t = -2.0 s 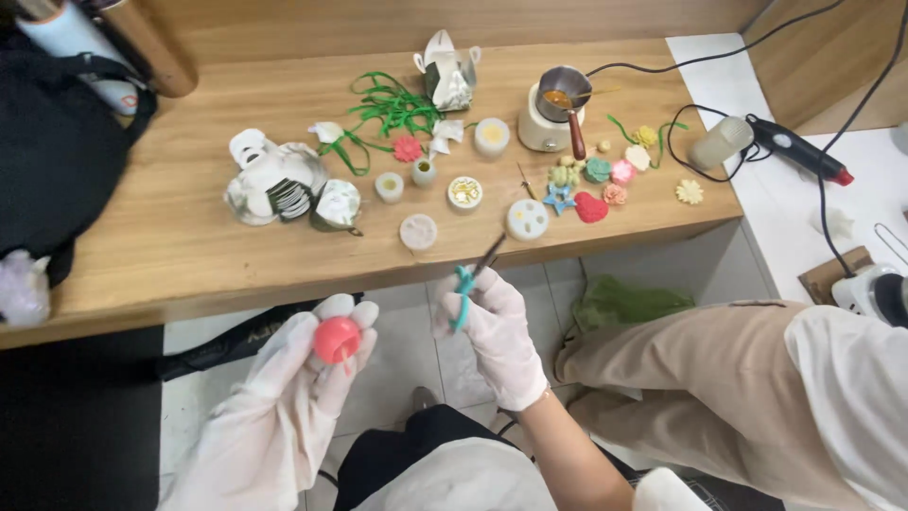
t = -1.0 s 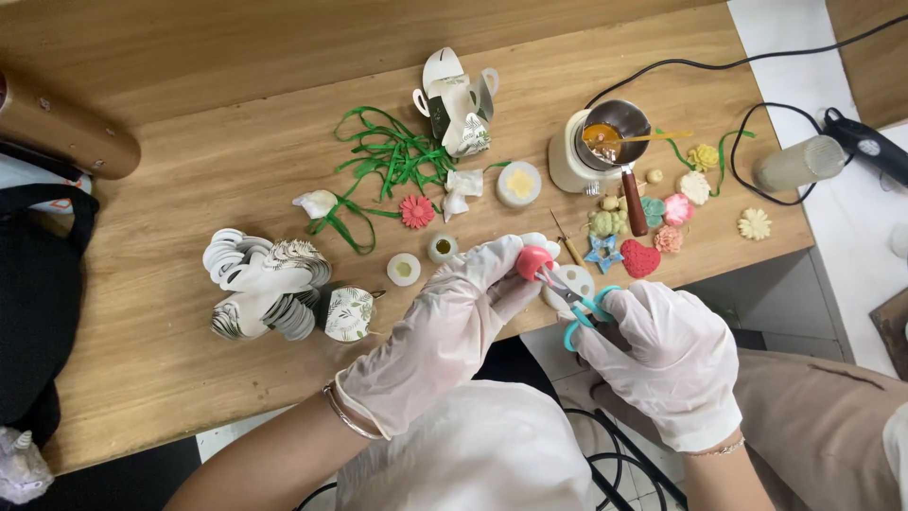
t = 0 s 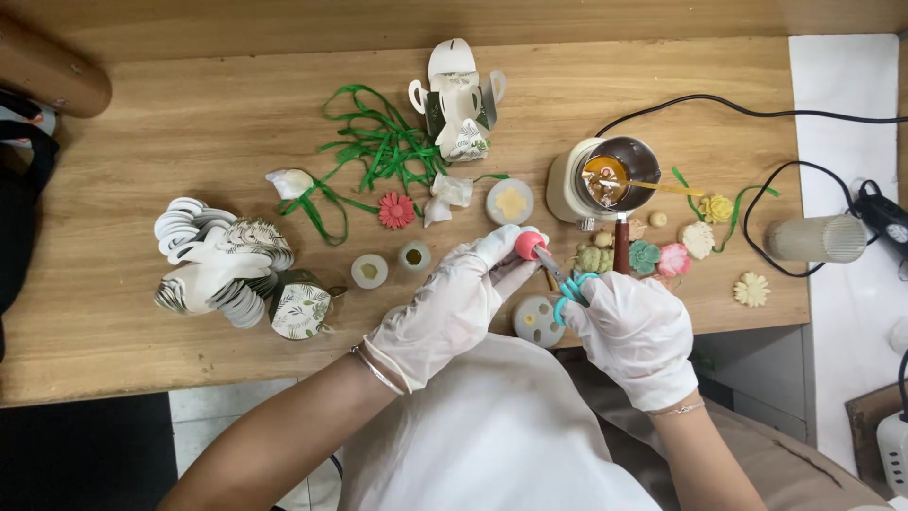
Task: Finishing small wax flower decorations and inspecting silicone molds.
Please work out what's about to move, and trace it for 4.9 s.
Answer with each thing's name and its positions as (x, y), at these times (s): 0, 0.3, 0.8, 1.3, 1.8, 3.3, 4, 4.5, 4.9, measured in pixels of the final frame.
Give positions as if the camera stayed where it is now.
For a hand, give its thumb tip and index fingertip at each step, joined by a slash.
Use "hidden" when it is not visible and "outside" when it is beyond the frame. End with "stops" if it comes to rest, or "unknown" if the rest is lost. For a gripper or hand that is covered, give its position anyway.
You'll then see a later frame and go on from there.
small red silicone mold: (529, 244) (514, 249) (507, 253) (511, 264) (516, 267) (533, 274) (530, 281) stops
small teal-handled scissors: (563, 284) (540, 285) (536, 288) (541, 293) (551, 292) hidden (513, 239) stops
left hand: (498, 231)/(517, 235) (490, 241)/(508, 244) (487, 243)/(497, 246) (497, 249)/(500, 254) (500, 253)/(503, 257) (535, 293)/(536, 253) (510, 272)/(510, 242) (516, 271)/(521, 258) (516, 271)/(522, 261)
right hand: (563, 306)/(590, 303) (543, 302)/(564, 309) (536, 303)/(543, 305) (537, 312)/(564, 316) (558, 307)/(584, 310) (552, 264)/(555, 260) (570, 208)/(533, 228) (551, 263)/(533, 266) (549, 262)/(530, 270)

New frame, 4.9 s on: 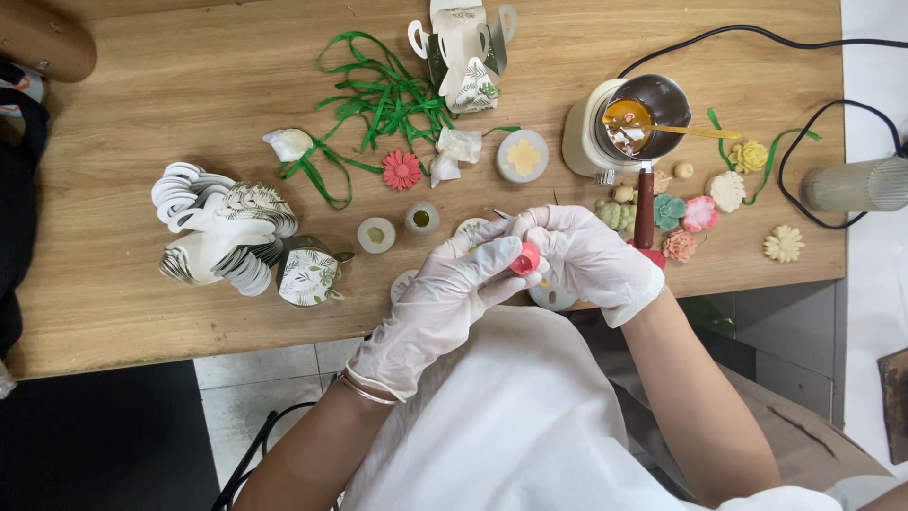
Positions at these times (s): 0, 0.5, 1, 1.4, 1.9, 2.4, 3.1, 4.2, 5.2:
small red silicone mold: (524, 258) (497, 243) (630, 229) (602, 190) (610, 137) (613, 135) (610, 133) (608, 165) (465, 292)
long gold spoon: (684, 131) (684, 131) (664, 98) (683, 86) (761, 76) (793, 80) (818, 64) (694, 141) (604, 144)
left hand: (504, 242)/(512, 230) (475, 238)/(492, 227) (623, 225)/(625, 213) (579, 182)/(599, 187) (586, 136)/(601, 137) (585, 134)/(601, 135) (582, 132)/(602, 131) (584, 158)/(604, 159) (446, 276)/(468, 284)
right hand: (539, 231)/(521, 240) (720, 141)/(733, 140) (688, 96)/(669, 103) (729, 90)/(703, 98) (855, 96)/(798, 120) (838, 126)/(784, 138) (839, 142)/(781, 151) (703, 172)/(693, 161) (534, 364)/(534, 348)

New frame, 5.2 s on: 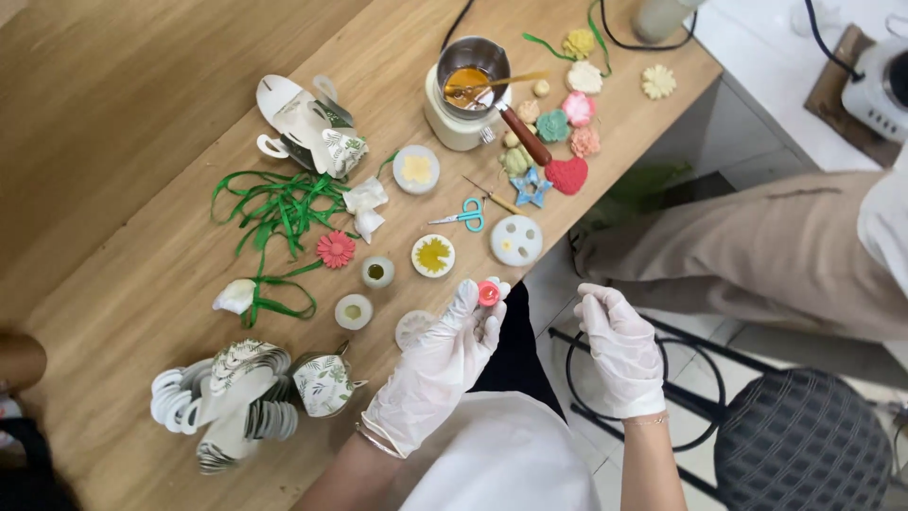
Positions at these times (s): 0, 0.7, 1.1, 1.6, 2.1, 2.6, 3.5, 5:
small red silicone mold: (488, 292) outside outside outside outside outside outside outside
left hand: (463, 293)/(486, 285) outside outside outside outside outside outside outside
right hand: (589, 300)/(581, 289) outside outside outside outside outside outside outside

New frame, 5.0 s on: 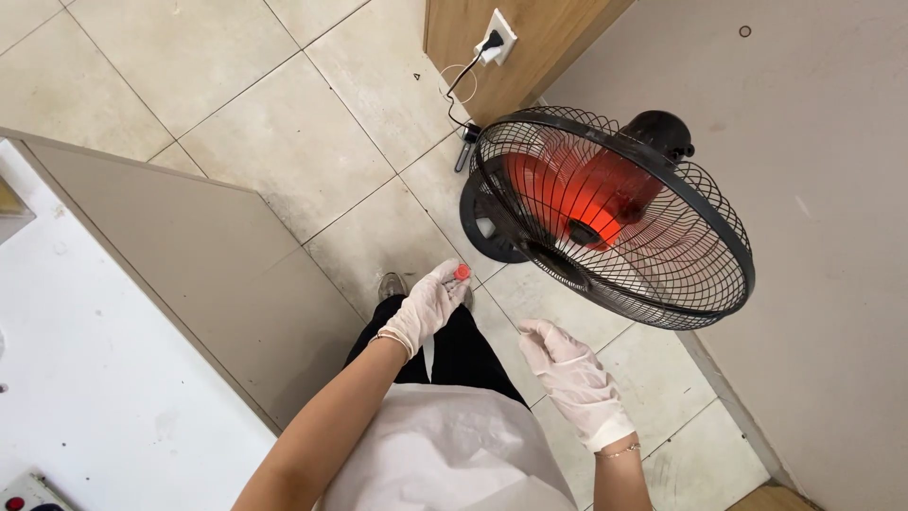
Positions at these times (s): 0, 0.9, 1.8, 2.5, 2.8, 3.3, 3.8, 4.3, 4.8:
small red silicone mold: (461, 273) (460, 236) (423, 154) (461, 162) (463, 168) (469, 156) (473, 151) (440, 145) (460, 169)
dark handheld mini fan: (465, 149) (465, 149) (465, 149) (512, 108) (475, 132) (480, 128) (479, 112) (478, 143) (465, 190)
white charging cable: (458, 81) (458, 81) (458, 81) (458, 81) (496, 70) (510, 63) (510, 45) (518, 49) (468, 78)
left hand: (453, 263)/(462, 268) (447, 227)/(459, 232) (410, 149)/(420, 148) (452, 164)/(459, 158) (454, 167)/(462, 163) (458, 153)/(468, 151) (464, 149)/(473, 147) (428, 132)/(435, 132) (450, 161)/(459, 157)
right hand: (527, 344)/(526, 327) (493, 274)/(491, 285) (512, 155)/(519, 151) (498, 108)/(505, 108) (463, 122)/(460, 120) (477, 113)/(477, 116) (477, 105)/(483, 105) (486, 119)/(481, 125) (476, 146)/(472, 156)

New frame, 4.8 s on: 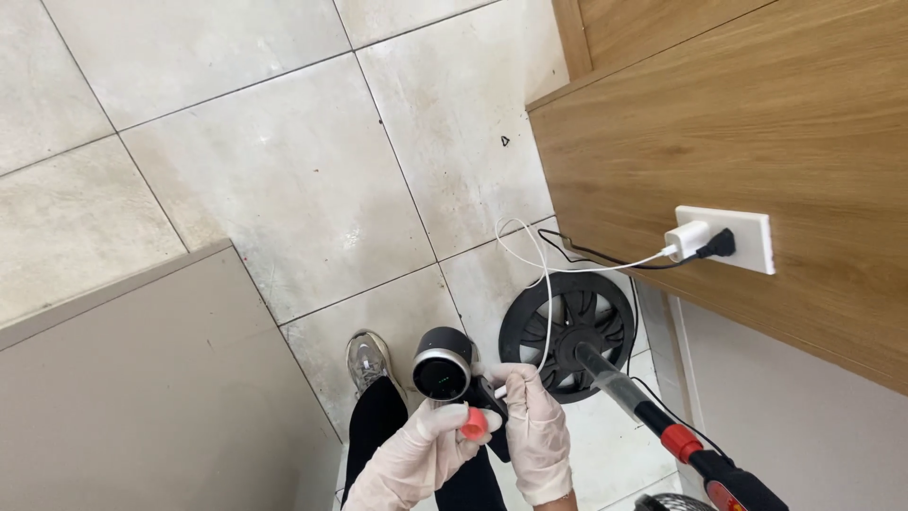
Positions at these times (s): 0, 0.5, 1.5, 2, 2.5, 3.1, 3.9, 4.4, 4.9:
small red silicone mold: (474, 423) (525, 475) outside hidden hidden hidden hidden hidden hidden
dark handheld mini fan: (460, 383) (511, 434) outside hidden hidden hidden hidden hidden hidden
white charging cable: (543, 265) (554, 275) (511, 395) (511, 395) (511, 395) hidden hidden hidden hidden
left hand: (464, 411)/(478, 385) (510, 453)/(524, 436) outside unknown
right hand: (512, 376)/(497, 376) (560, 412)/(544, 409) outside unknown

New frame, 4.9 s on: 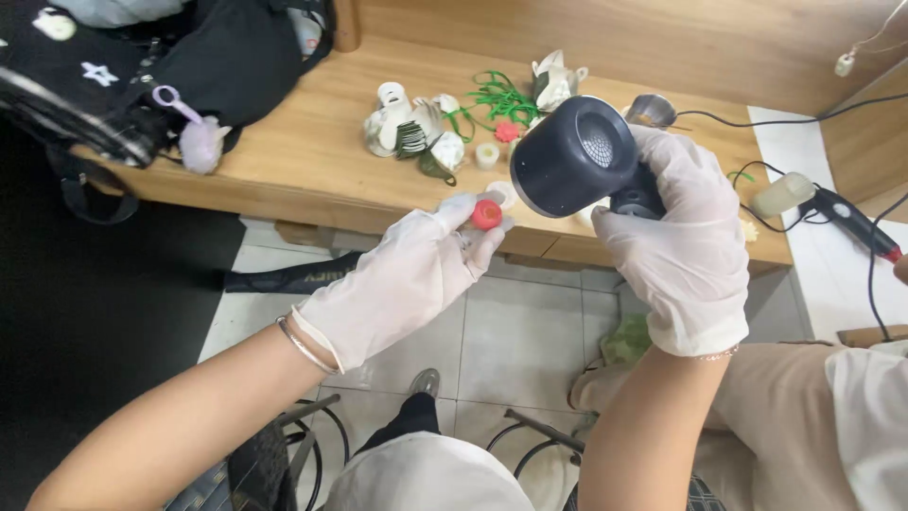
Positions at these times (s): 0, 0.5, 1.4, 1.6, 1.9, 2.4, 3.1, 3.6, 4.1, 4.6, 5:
small red silicone mold: (485, 214) (545, 127) (621, 80) (615, 77) (600, 73) (592, 67) (591, 73) (587, 80) (587, 77) (583, 73) (569, 79)
dark handheld mini fan: (587, 168) (628, 93) (667, 96) (658, 96) (639, 86) (621, 87) (625, 85) (626, 98) stops
left hand: (458, 198)/(487, 211) (539, 101)/(555, 132) (610, 71)/(619, 72) (604, 70)/(613, 71) (590, 65)/(599, 69) (585, 54)/(599, 68) (583, 62)/(589, 72) (580, 73)/(588, 78) (580, 70)/(585, 74) (576, 60)/(587, 73) (576, 63)/(585, 77)
right hand: (603, 203)/(620, 127) (623, 113)/(641, 78) (643, 107)/(675, 83) (631, 106)/(666, 87) (611, 97)/(660, 71) (598, 93)/(644, 75) (602, 91)/(639, 72) (605, 106)/(628, 91) (603, 110)/(630, 88) (602, 105)/(635, 77) (599, 105)/(631, 79)

